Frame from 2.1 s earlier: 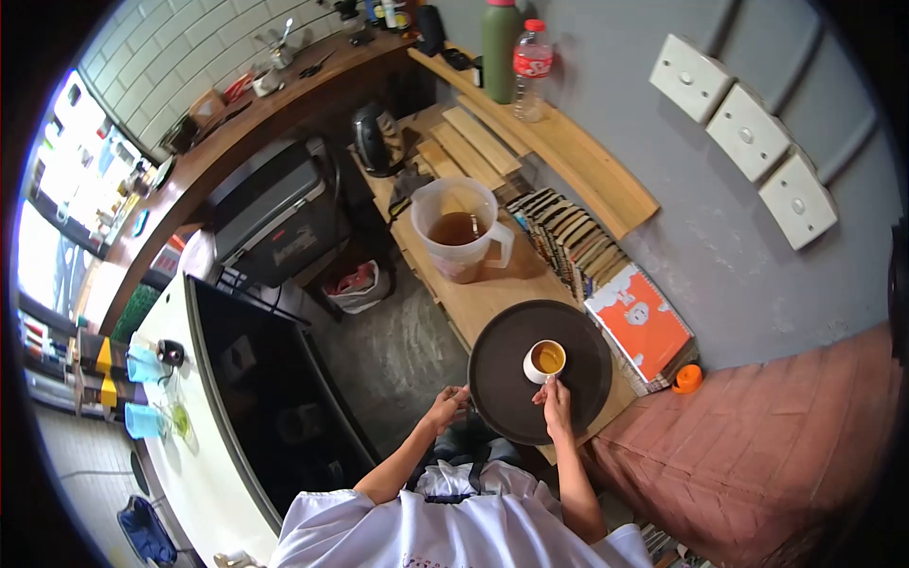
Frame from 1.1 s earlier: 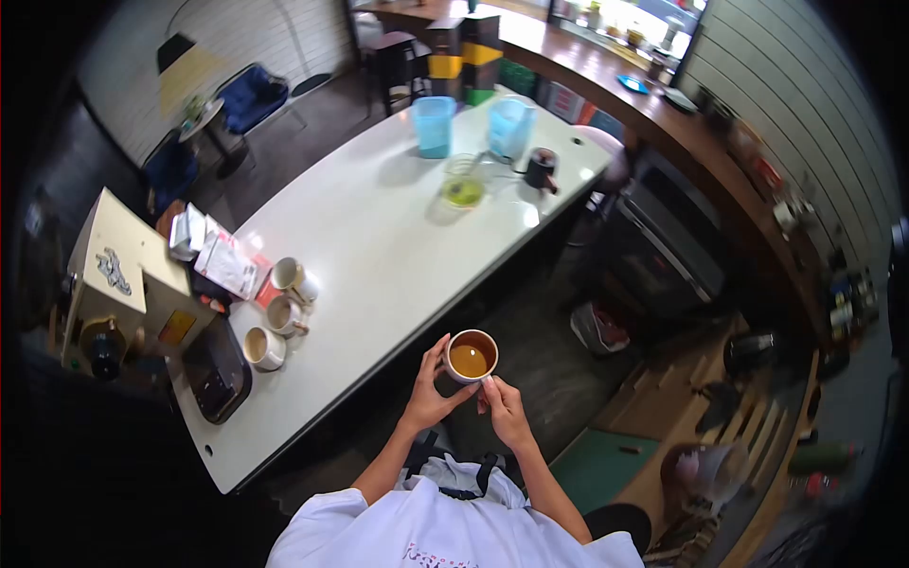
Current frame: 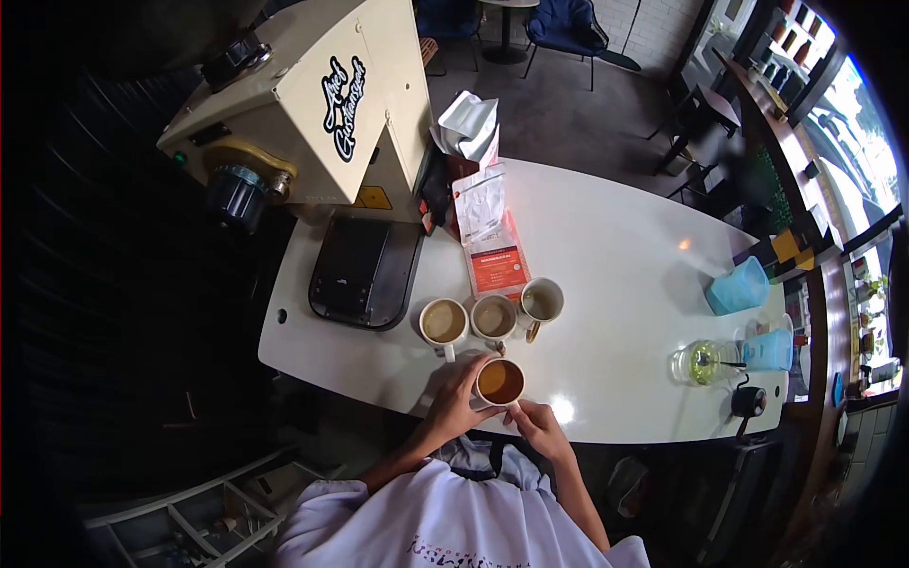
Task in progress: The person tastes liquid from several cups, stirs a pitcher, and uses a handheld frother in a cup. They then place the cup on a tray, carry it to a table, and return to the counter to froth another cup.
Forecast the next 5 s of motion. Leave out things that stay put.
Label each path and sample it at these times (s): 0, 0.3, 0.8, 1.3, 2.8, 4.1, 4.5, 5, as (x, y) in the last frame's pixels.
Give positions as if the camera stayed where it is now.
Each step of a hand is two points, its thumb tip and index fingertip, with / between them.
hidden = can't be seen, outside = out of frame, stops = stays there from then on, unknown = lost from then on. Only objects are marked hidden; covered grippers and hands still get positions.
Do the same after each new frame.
white mug of amber tea: (498, 382) (492, 381) (487, 376) (480, 370) (481, 363) stops
tall white mug with gold handle: (541, 301) (541, 301) (541, 301) (541, 301) (559, 322) stops
left hand: (503, 404)/(490, 352) (494, 404)/(483, 350) (486, 397)/(490, 350) (487, 393)/(478, 345) (482, 389)/(480, 343) stops
right hand: (513, 400)/(508, 419) (499, 403)/(496, 416) (496, 401)/(495, 415) (545, 359)/(538, 357) (564, 350)/(556, 351) (509, 337)/(504, 337) (516, 337)/(512, 341) (519, 335)/(515, 346)

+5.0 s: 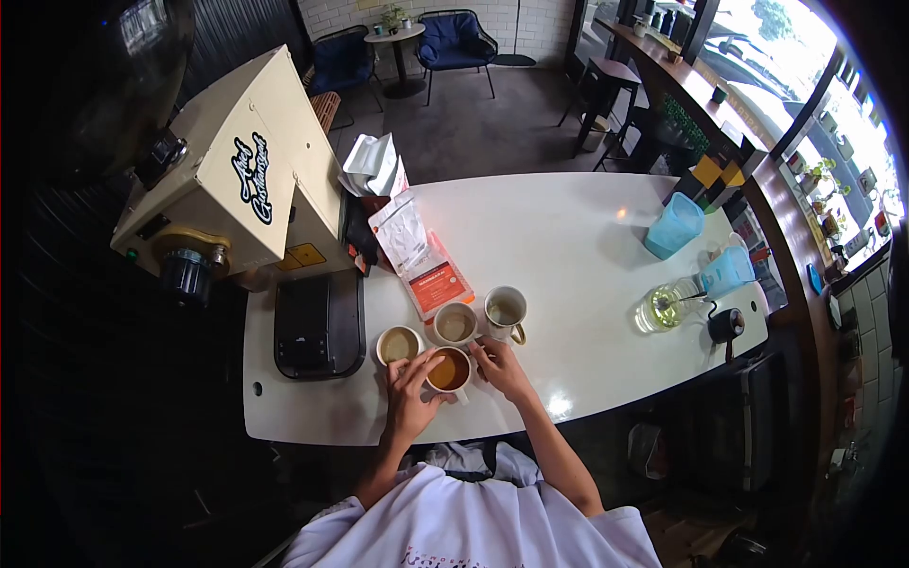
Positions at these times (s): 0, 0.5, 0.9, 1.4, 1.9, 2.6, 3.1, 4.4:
white mug of amber tea: (447, 371) (448, 368) (450, 356) (454, 349) stops
white cup with ornate handle: (454, 324) (451, 320) (536, 318) (607, 335) (619, 316) (626, 310) (634, 308) (639, 322)
left hand: (449, 394)/(441, 353) (456, 391)/(444, 354) (456, 380)/(449, 341) (457, 383)/(470, 339) (591, 379)/(593, 339) (612, 331)/(600, 291) (631, 330)/(605, 290) (635, 340)/(616, 301)
right hand: (471, 339)/(473, 351) (473, 339)/(469, 349) (556, 346)/(540, 356) (610, 355)/(595, 365) (617, 337)/(607, 345) (702, 314)/(708, 307) (692, 299)/(697, 295) (681, 294)/(689, 302)

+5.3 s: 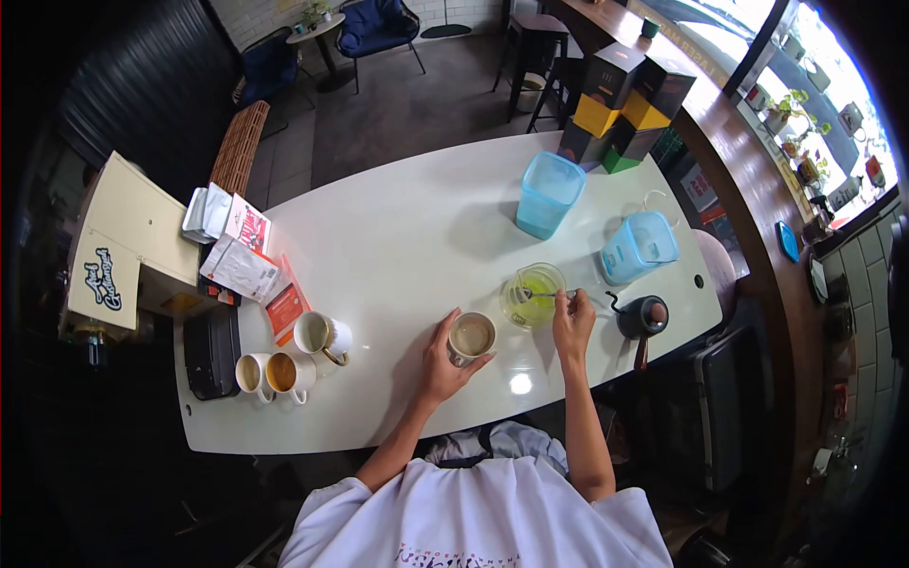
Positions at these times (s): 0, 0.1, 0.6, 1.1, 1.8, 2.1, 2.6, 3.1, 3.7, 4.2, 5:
white cup with ornate handle: (472, 337) (471, 337) (485, 339) (520, 353) stops
black gooseneck kettle: (642, 317) (642, 317) (643, 318) (642, 318) (604, 343) (601, 342) (599, 341) (601, 334) stops
left hand: (490, 353)/(456, 306) (491, 353)/(459, 305) (502, 359)/(479, 308) (527, 375)/(521, 322) (527, 375)/(520, 320) unknown
right hand: (559, 285)/(568, 306) (557, 286)/(565, 303) (631, 325)/(656, 303) (636, 344)/(671, 309) (609, 377)/(621, 335) (605, 381)/(611, 337) (603, 382)/(606, 338) (603, 377)/(610, 331) (605, 378)/(612, 333) (608, 379)/(611, 337) (608, 367)/(626, 323)

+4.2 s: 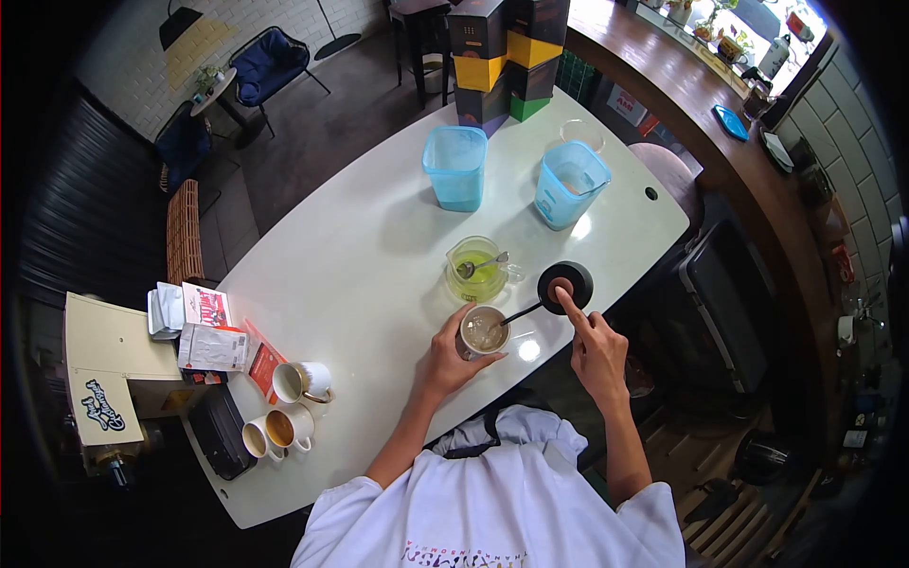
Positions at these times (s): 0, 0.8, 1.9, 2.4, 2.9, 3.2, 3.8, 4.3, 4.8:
white cup with ornate handle: (484, 332) (484, 331) (441, 320) (439, 326) (432, 323) stops
black gooseneck kettle: (565, 288) (563, 281) (595, 242) stops
small glass pitcher: (476, 270) (476, 270) (476, 270) (476, 270) (474, 270) (472, 269) (454, 282) (430, 288) (419, 291)
metal spoon: (481, 264) (481, 264) (481, 264) (481, 264) (479, 263) (476, 265) (462, 276) (430, 303) (420, 322)
right hand: (581, 328)/(563, 286) (579, 315)/(578, 265) (606, 273)/(620, 239) (499, 271)/(513, 259) (491, 252)/(512, 275) (491, 253)/(515, 270) (462, 285)/(476, 267) (437, 301)/(435, 280) (427, 307)/(425, 299)

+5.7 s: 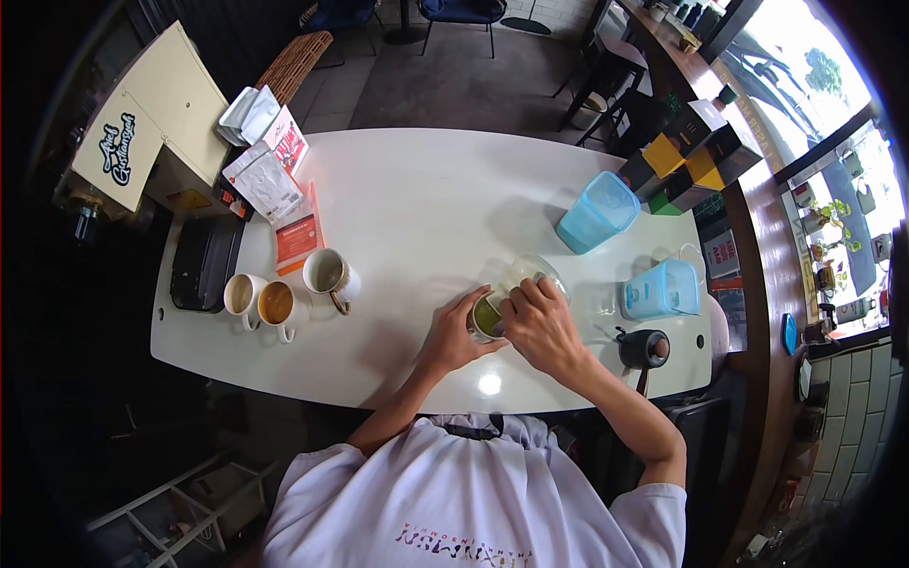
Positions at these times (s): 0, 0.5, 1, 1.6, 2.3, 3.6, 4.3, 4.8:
small glass pitcher: (525, 284) (523, 291) (527, 291) (536, 290) (562, 286) (548, 287) stops
metal spoon: hidden hidden (528, 297) (535, 294) (567, 290) (562, 289) (562, 289) hidden
left hand: (505, 338)/(489, 283) (497, 336)/(488, 283) (503, 338)/(487, 282) (504, 337)/(488, 285) (504, 337)/(486, 280) (505, 341)/(481, 280) (294, 468)/(300, 441) outside
right hand: (513, 319)/(516, 310) (510, 336)/(508, 329) (517, 337)/(521, 334) (526, 334)/(539, 329) (580, 282)/(593, 309) (579, 308)/(610, 296) (351, 437)/(348, 430) (378, 554)/(383, 553)

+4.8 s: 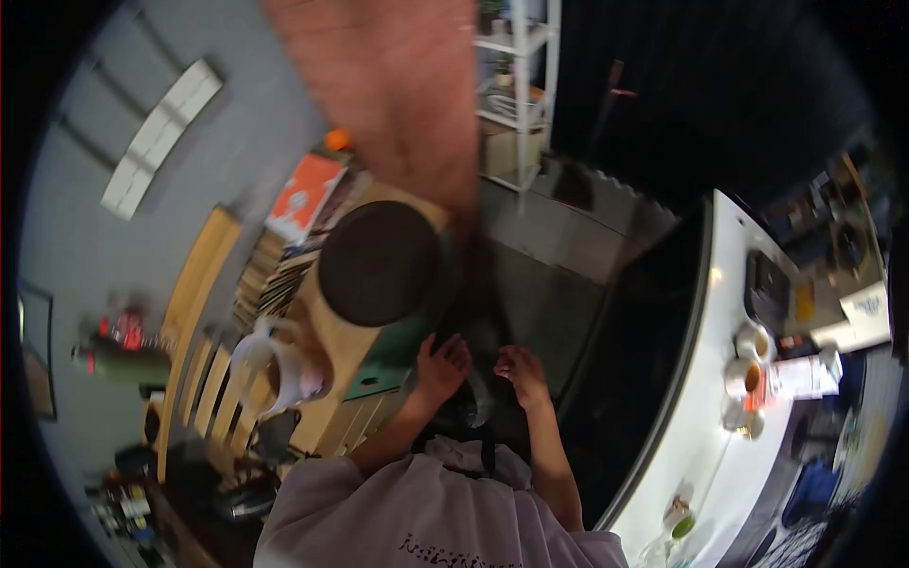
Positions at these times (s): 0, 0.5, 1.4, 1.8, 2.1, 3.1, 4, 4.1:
white cup with ornate handle: (680, 521) (680, 521) (680, 521) (680, 521) (680, 521) (685, 485) (596, 273) (600, 256)
round dark serving tray: (379, 263) (376, 264) (521, 359) (594, 432) (605, 452) (605, 438) (579, 292) (591, 270)
left hand: (429, 331)/(455, 331) (352, 384)/(366, 378) (429, 317)/(457, 318) (522, 357)/(541, 368) (551, 379)/(573, 388) (545, 375)/(562, 384) (495, 281)/(514, 270) (509, 266)/(529, 252)
right hand: (509, 345)/(501, 347) (412, 298)/(421, 292) (591, 409)/(586, 399) (620, 493)/(616, 485) (652, 530)/(677, 540) (669, 484)/(706, 478) (597, 299)/(602, 246) (603, 279)/(604, 228)

